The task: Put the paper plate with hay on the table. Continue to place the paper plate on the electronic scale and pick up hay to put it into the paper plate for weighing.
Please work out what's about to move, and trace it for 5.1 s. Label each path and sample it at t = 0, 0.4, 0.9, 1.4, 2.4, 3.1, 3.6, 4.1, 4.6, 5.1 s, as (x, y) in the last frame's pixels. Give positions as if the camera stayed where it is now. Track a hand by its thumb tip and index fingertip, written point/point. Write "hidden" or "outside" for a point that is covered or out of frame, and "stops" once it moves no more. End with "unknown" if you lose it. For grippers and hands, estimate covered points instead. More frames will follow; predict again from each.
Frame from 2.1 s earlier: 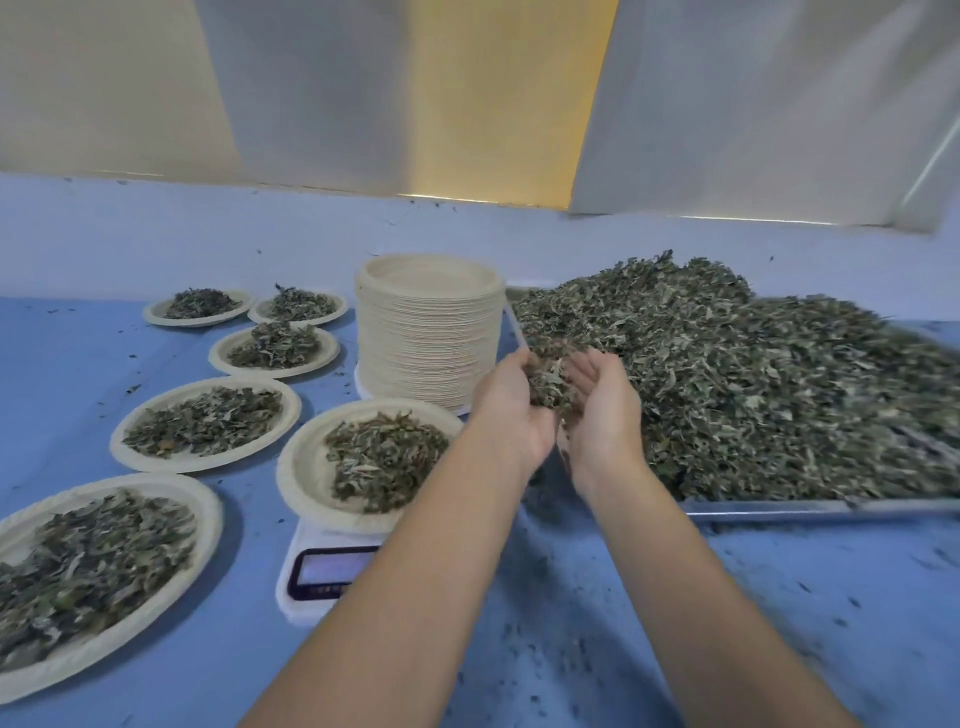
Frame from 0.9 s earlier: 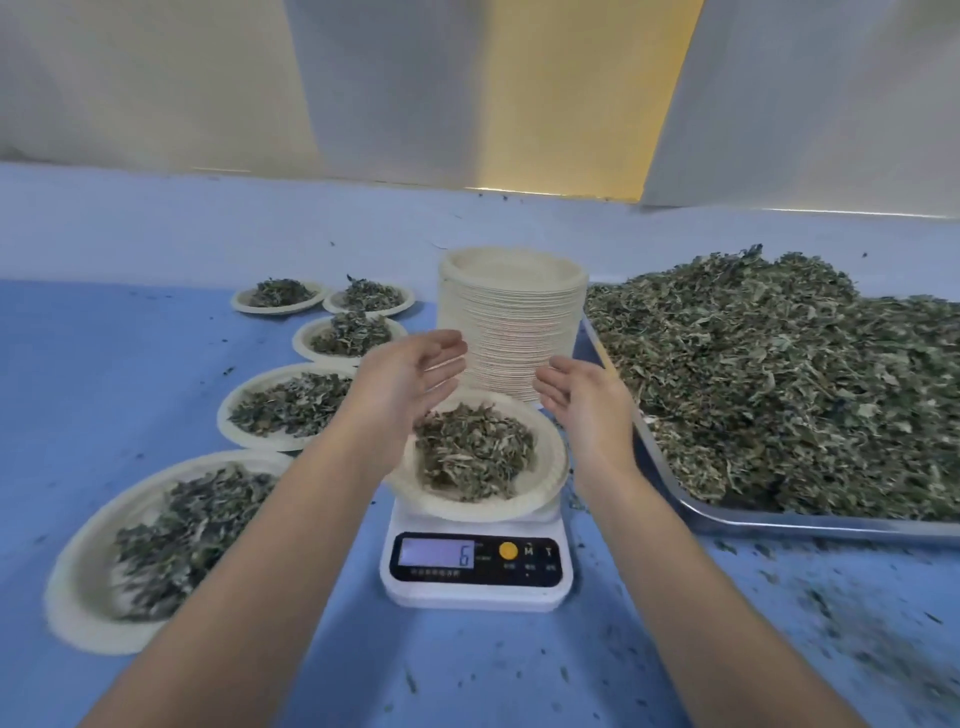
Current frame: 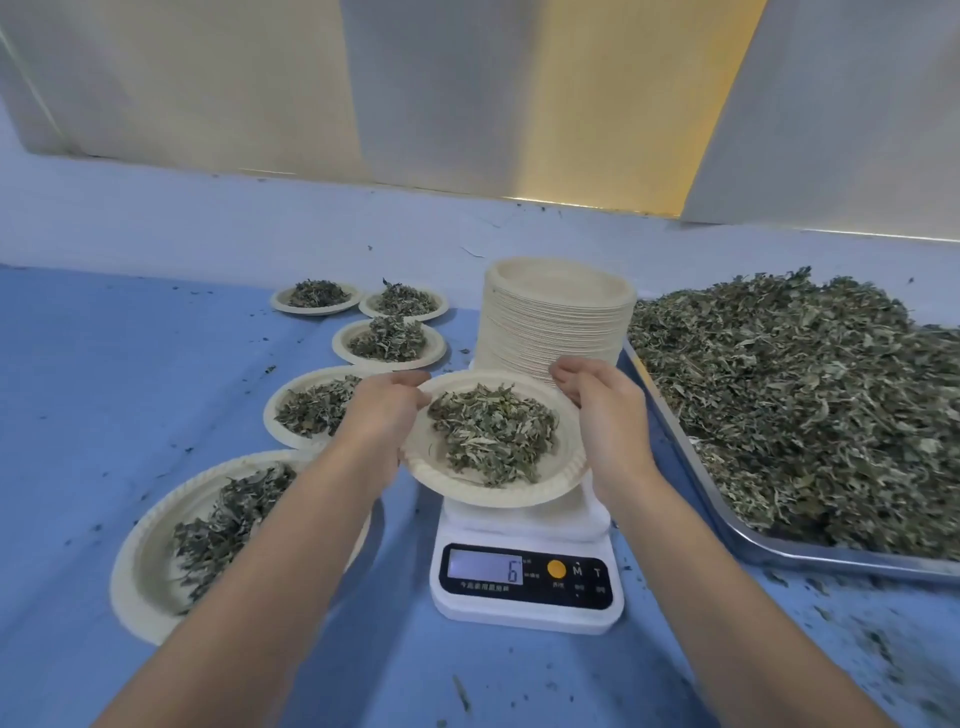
beige paper plate with hay: (494, 437) (318, 376) (206, 366) (231, 359) (263, 338) stops
beige paper plate: (559, 284) (559, 284) (559, 284) (559, 284) (559, 284) (559, 284) (559, 284) (556, 269) (508, 280) (536, 409)
right hand: (567, 383)/(553, 359) (417, 352)/(403, 338) (273, 367)/(260, 366) (284, 356)/(259, 356) (313, 337)/(278, 337) (474, 284)/(464, 293) (556, 296)/(541, 299) (557, 281)/(535, 266) (492, 351)/(491, 332) (615, 366)/(612, 353)

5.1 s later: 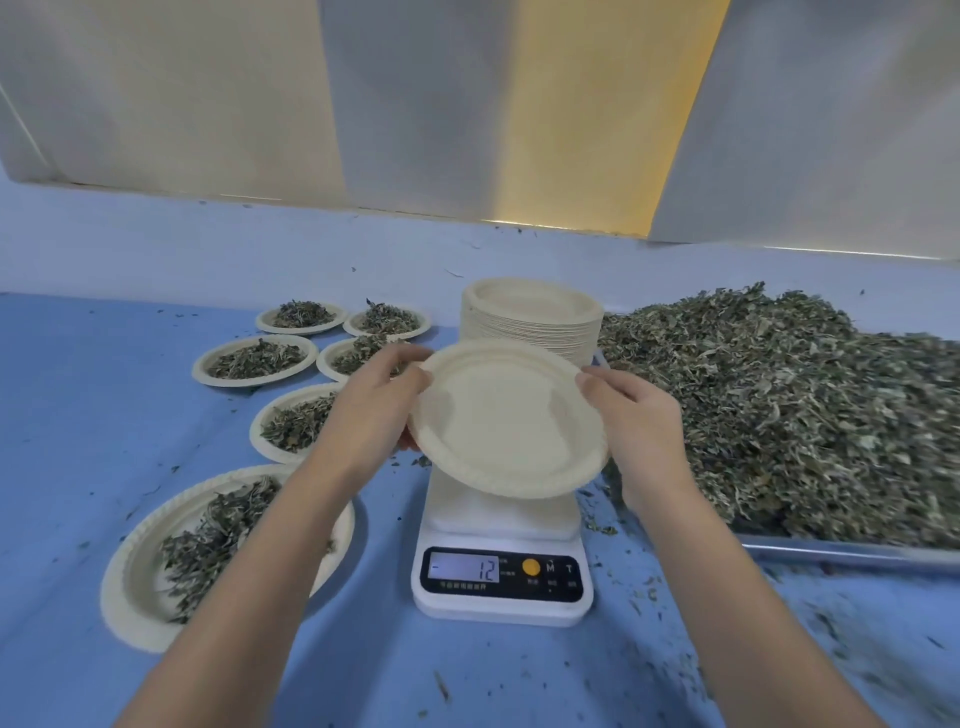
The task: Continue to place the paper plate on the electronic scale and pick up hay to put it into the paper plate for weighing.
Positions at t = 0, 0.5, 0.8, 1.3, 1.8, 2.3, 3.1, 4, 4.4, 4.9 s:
beige paper plate: (509, 417) (500, 475) (498, 472) (506, 472) stops
left hand: (422, 371)/(440, 354) (410, 378)/(435, 414) (411, 393)/(431, 423) (392, 401)/(406, 423) (540, 372)/(575, 382) (619, 332)/(662, 343) (598, 348)/(641, 353) (597, 354)/(638, 363) (597, 354)/(637, 364) (606, 361)/(642, 374)
right hand: (582, 376)/(580, 365) (569, 423)/(573, 441) (567, 426)/(594, 451) (583, 425)/(575, 453) (694, 422)/(663, 434) (674, 449)/(670, 496) (651, 426)/(649, 414) (646, 430)/(642, 418) (648, 432)/(653, 425) (653, 433)/(665, 420)

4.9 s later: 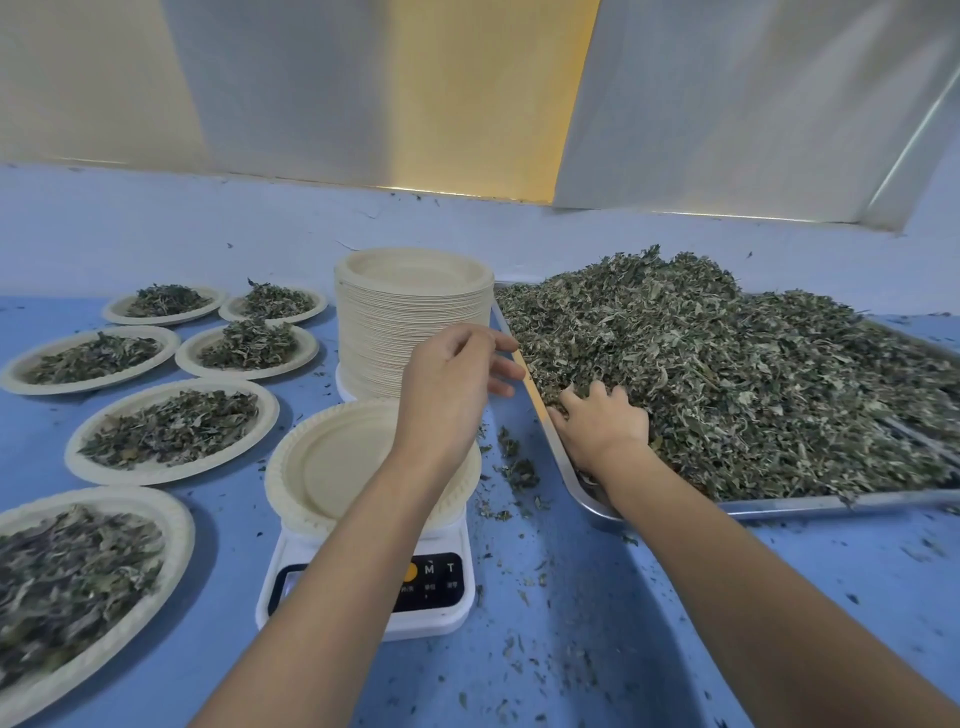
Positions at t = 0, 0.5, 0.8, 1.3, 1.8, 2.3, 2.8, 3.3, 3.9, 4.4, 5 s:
handful of dried hay: hidden hidden (593, 380) (605, 357) (467, 332) (343, 434) (345, 445) (352, 471) stops
small tuft of dried hay: hidden hidden hidden hidden hidden hidden hidden (384, 369) (370, 382) (366, 363) (382, 371)
left hand: (481, 333)/(519, 345) (483, 340)/(520, 352) (478, 345)/(515, 355) (500, 354)/(510, 350) (392, 338)/(422, 343) (282, 336)/(319, 329) (293, 340)/(330, 329) (302, 340)/(336, 329) (338, 325)/(367, 322) (326, 313)/(351, 324) (379, 328)/(385, 333)
right hand: (553, 405)/(567, 390) (561, 396)/(569, 394) (576, 374)/(584, 384) (589, 338)/(586, 344) (467, 280)/(465, 292) (324, 388)/(327, 389) (350, 348)/(342, 364) (372, 333)/(361, 340) (367, 357)/(343, 346) (339, 363)/(339, 345) (365, 351)/(369, 324)

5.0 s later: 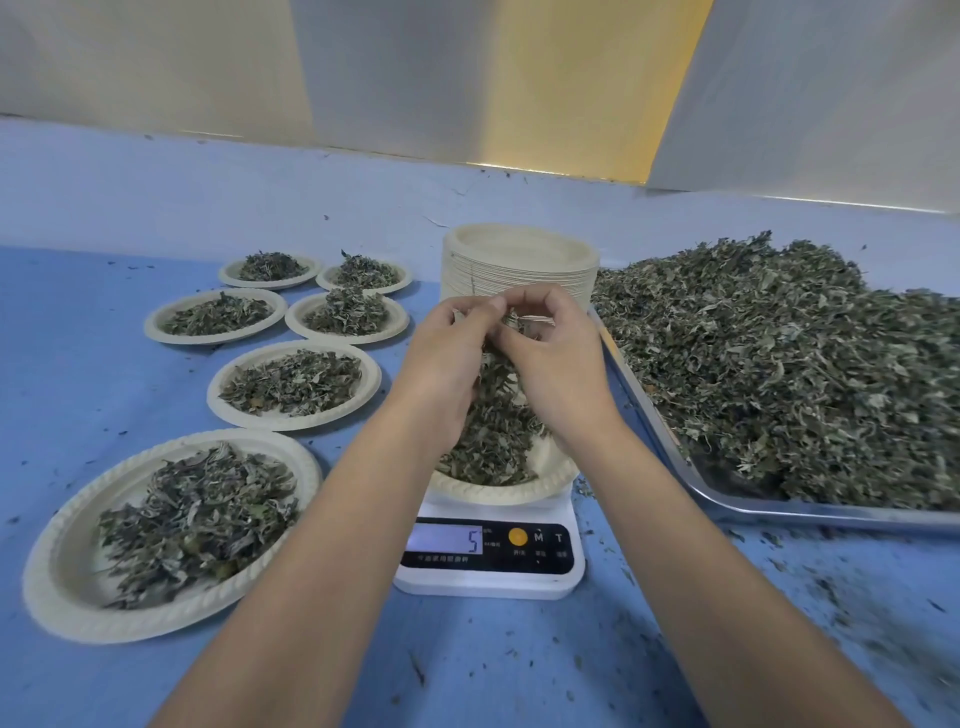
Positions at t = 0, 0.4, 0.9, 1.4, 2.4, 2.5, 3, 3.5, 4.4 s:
small tuft of dried hay: (499, 342) (501, 344) (457, 330) (461, 331) (446, 295) (447, 295) (448, 297) (470, 314) (504, 334)
left hand: (500, 300)/(505, 305) (495, 333)/(508, 311) (452, 309)/(464, 294) (462, 313)/(474, 298) (452, 292)/(470, 283) (454, 293)/(471, 285) (454, 295)/(473, 286) (476, 297)/(498, 295) (461, 296)/(480, 289)
right hand: (485, 321)/(494, 295) (506, 317)/(509, 298) (511, 326)/(502, 307) (489, 320)/(481, 307) (515, 313)/(505, 302) (515, 313)/(502, 304) (504, 320)/(491, 313) (483, 321)/(482, 297) (513, 315)/(513, 310)

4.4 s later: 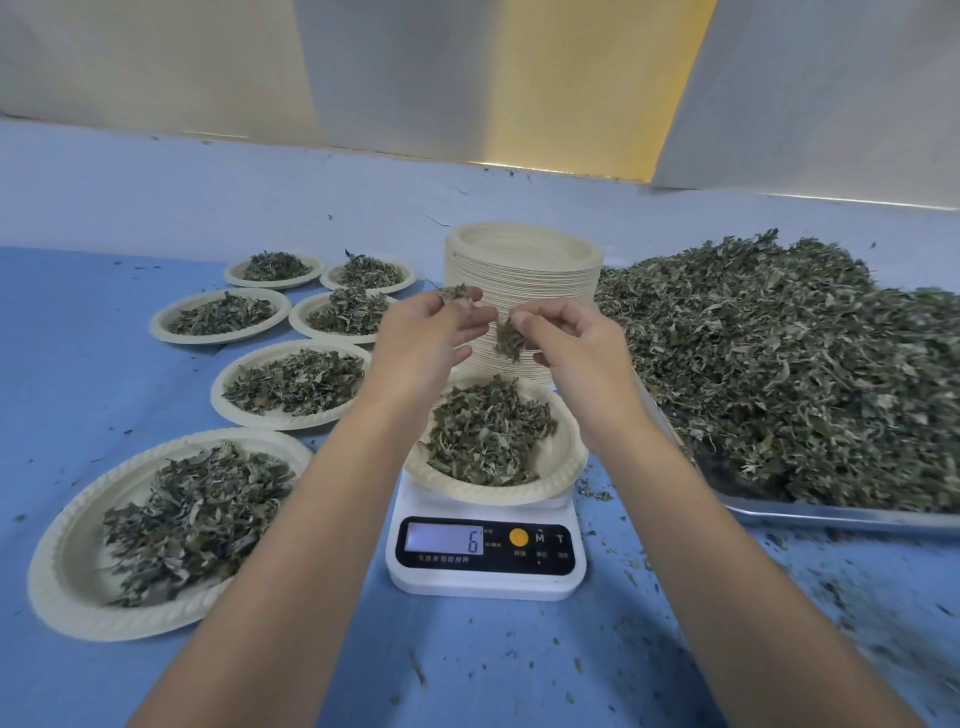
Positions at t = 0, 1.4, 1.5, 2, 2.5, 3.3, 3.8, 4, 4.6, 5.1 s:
beige paper plate: (492, 438) (492, 438) (492, 438) (492, 438) (492, 438) (492, 438) (492, 438) (492, 438) (488, 435) (395, 394)
handful of dried hay: (487, 431) (487, 431) (487, 431) (487, 431) (487, 431) (487, 431) (487, 431) (487, 431) (483, 428) (392, 387)
small tuft of dried hay: (506, 333) (503, 333) (504, 334) (605, 324) (710, 386) hidden hidden hidden hidden hidden
left hand: (462, 295)/(482, 288) (493, 325)/(509, 310) (493, 327)/(510, 312) (592, 320)/(612, 334) (681, 398)/(721, 402) (608, 362)/(653, 346) (418, 326)/(453, 307) (397, 355)/(418, 329) (405, 375)/(417, 354) (326, 373)/(341, 346)
right hand: (514, 314)/(514, 310) (512, 312)/(520, 310) (514, 313)/(521, 309) (611, 301)/(613, 299) (706, 358)/(703, 357) (657, 348)/(639, 329) (574, 349)/(548, 334) (567, 364)/(540, 348) (564, 382)/(536, 360) (479, 334)/(453, 321)

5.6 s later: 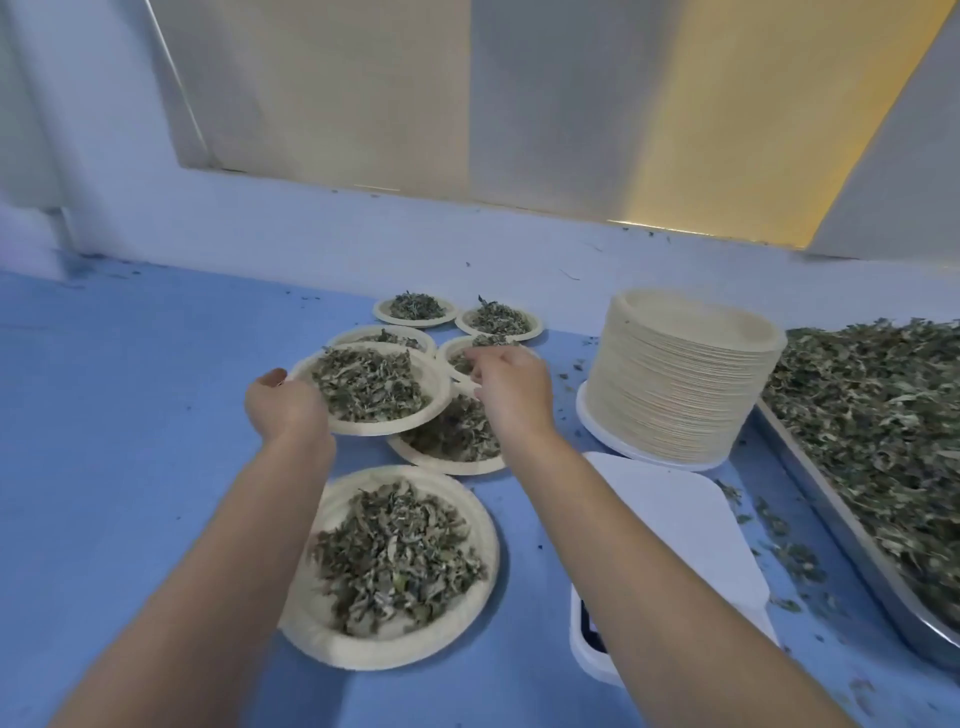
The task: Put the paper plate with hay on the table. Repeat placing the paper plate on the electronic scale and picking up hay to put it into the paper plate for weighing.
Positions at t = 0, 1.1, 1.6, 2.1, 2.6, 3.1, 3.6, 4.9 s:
beige paper plate: (367, 389) (321, 410) stops
beige paper plate: (699, 321) (699, 321) (699, 321) (699, 321) (695, 315) (697, 312) (694, 299) (666, 480)
handful of dried hay: (366, 384) (328, 404) (315, 408) stops
left hand: (292, 387)/(276, 369) (263, 403)/(232, 398) (481, 343)/(466, 334) (614, 367)/(644, 350) (616, 366)/(641, 353) (620, 367)/(645, 354) (618, 361)/(640, 348) (594, 451)/(591, 489)
right hand: (482, 363)/(470, 380) (459, 381)/(430, 375) (557, 360)/(542, 348) (693, 327)/(672, 323) (699, 331)/(672, 321) (714, 330)/(677, 316) (699, 324)/(674, 288) (767, 471)/(782, 502)

